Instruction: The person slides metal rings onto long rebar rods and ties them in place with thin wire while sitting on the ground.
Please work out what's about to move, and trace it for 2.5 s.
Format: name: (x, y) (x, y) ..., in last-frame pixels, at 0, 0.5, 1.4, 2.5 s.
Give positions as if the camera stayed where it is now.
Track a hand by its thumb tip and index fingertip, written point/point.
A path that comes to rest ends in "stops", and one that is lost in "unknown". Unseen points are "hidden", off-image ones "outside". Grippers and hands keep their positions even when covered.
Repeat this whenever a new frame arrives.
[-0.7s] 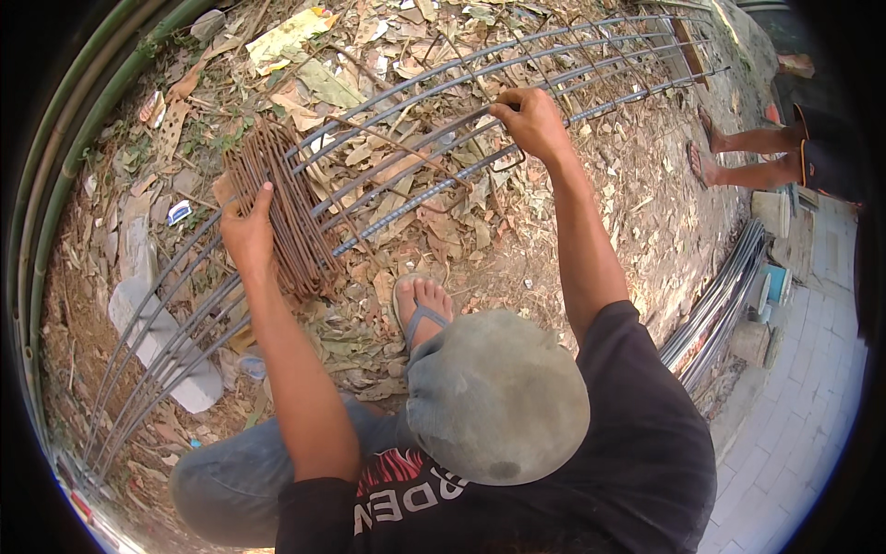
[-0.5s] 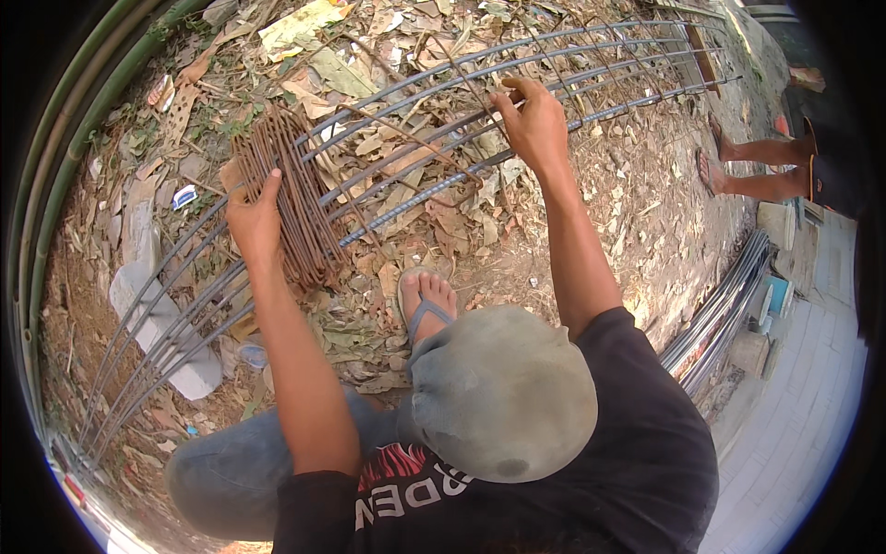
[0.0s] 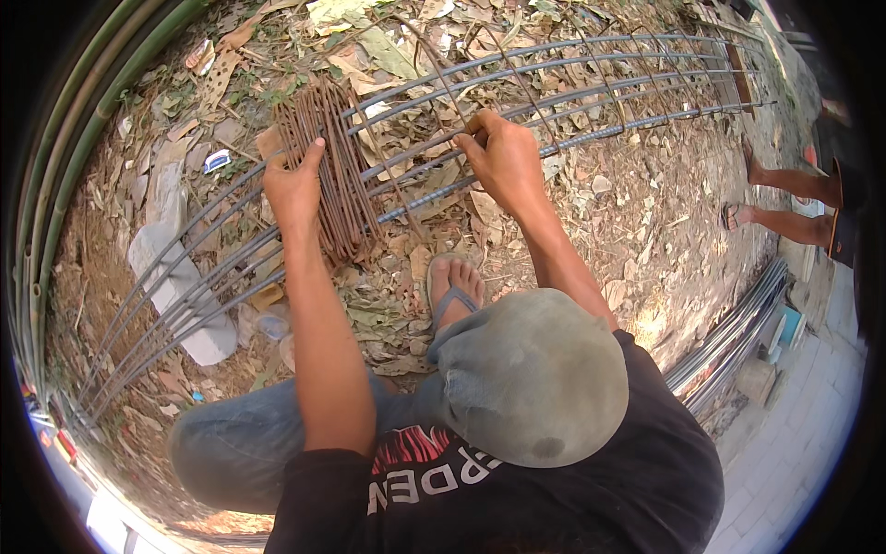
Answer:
left hand: (319, 139)/(303, 151) (316, 141)/(302, 156) (295, 149)/(285, 158) (337, 125)/(347, 133)

